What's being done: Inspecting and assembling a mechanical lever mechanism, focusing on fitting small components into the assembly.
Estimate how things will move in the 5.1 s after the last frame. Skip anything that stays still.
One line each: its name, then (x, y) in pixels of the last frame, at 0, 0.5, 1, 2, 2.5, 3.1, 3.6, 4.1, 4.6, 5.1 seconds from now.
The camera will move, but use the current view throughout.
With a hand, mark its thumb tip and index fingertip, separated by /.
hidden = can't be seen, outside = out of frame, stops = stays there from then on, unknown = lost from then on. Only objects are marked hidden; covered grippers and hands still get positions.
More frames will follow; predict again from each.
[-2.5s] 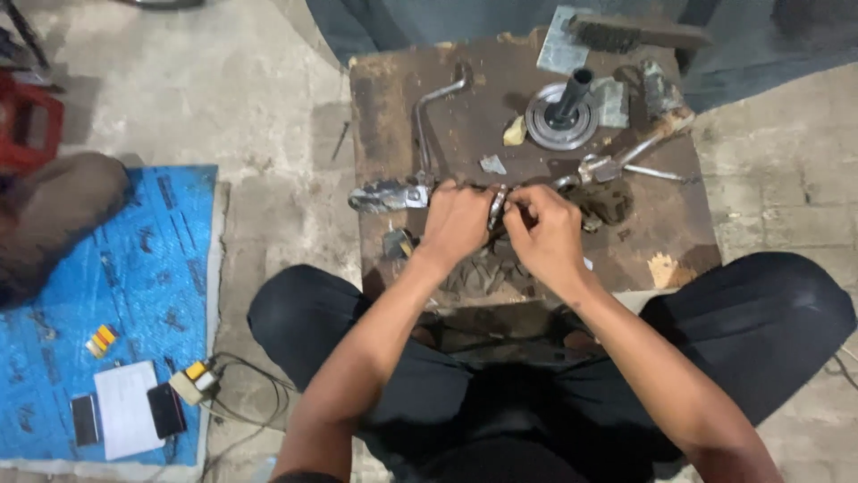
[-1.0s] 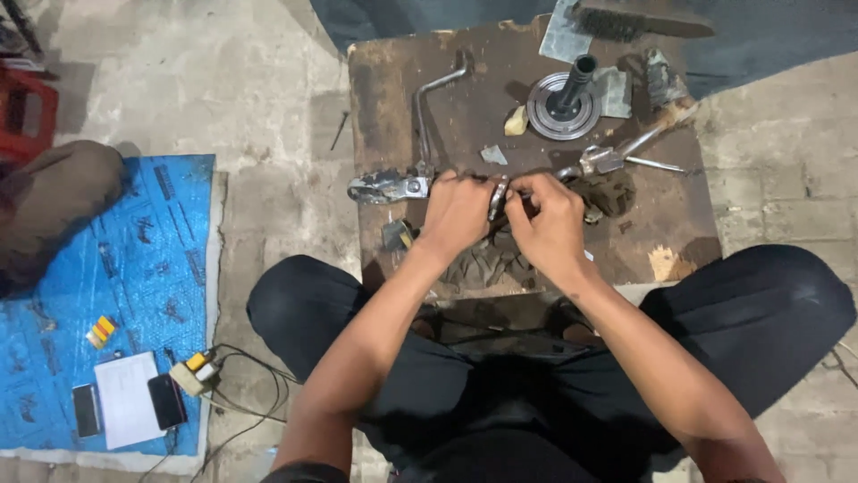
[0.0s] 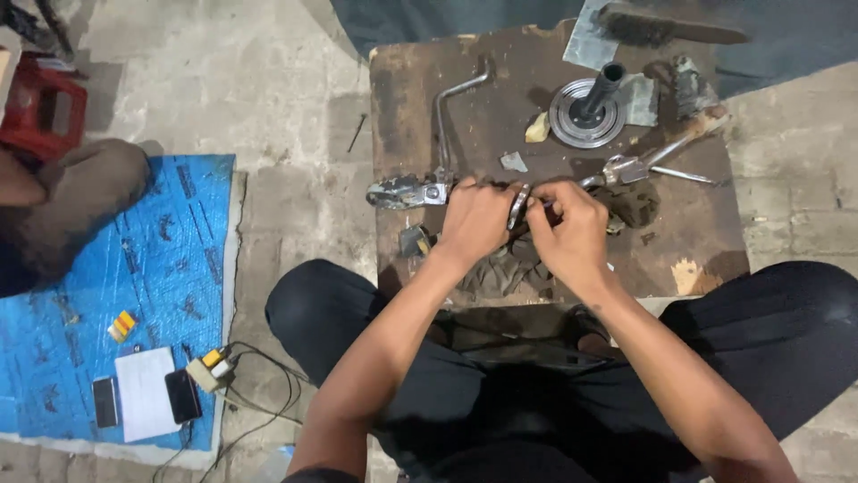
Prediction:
left hand: (502, 221)/(510, 192) (499, 217)/(510, 184) (498, 219)/(509, 189) (500, 215)/(510, 184) (500, 213)/(508, 188) (505, 212)/(512, 181) (500, 212)/(512, 181) (497, 212)/(512, 180) (493, 205)/(513, 178) (500, 202)/(516, 179)

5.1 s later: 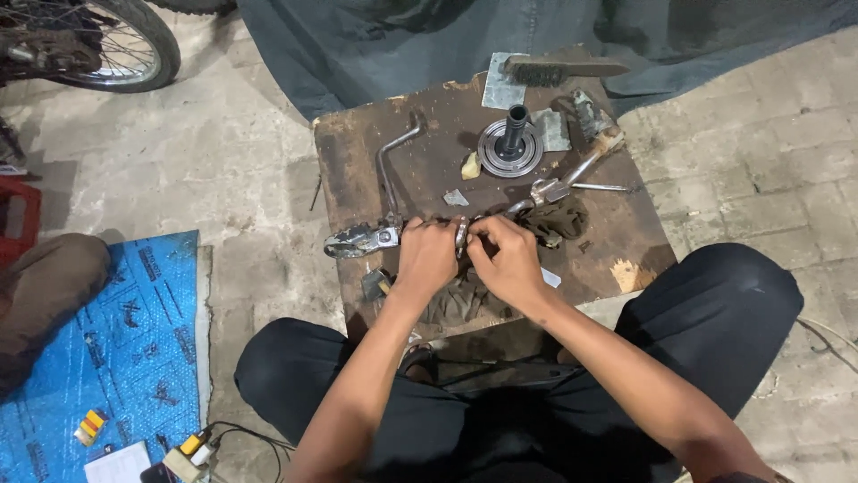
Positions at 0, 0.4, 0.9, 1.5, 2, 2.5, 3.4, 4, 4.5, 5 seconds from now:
right hand: (476, 231)/(471, 232) (464, 254)/(463, 251) (471, 248)/(469, 247) (473, 241)/(469, 242) (475, 235)/(473, 235) (473, 227)/(467, 225) (474, 225)/(472, 225) (476, 233)/(474, 233) (481, 218)/(474, 221) (477, 227)/(471, 231)

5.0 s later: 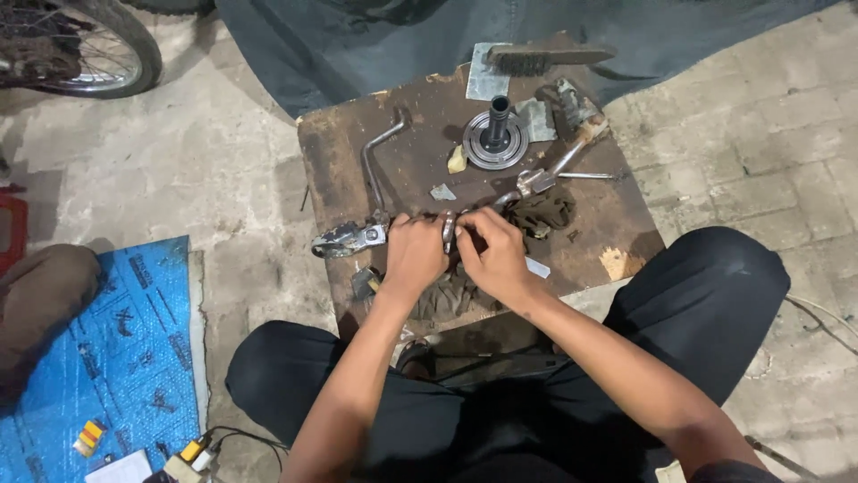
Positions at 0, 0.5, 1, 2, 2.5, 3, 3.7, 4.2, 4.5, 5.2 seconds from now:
left hand: (435, 242)/(443, 213) (434, 241)/(443, 220) (435, 243)/(443, 218) (434, 239)/(446, 213) (437, 239)/(449, 212) (446, 244)/(448, 212) (459, 252)/(449, 213) (440, 246)/(447, 213) (438, 243)/(446, 212) (435, 237)/(449, 208)
right hand: (461, 224)/(456, 227) (461, 221)/(454, 223) (461, 220)/(455, 222) (457, 230)/(453, 235) (458, 238)/(454, 242) (462, 240)/(455, 245) (471, 229)/(470, 218) (468, 231)/(459, 230) stops

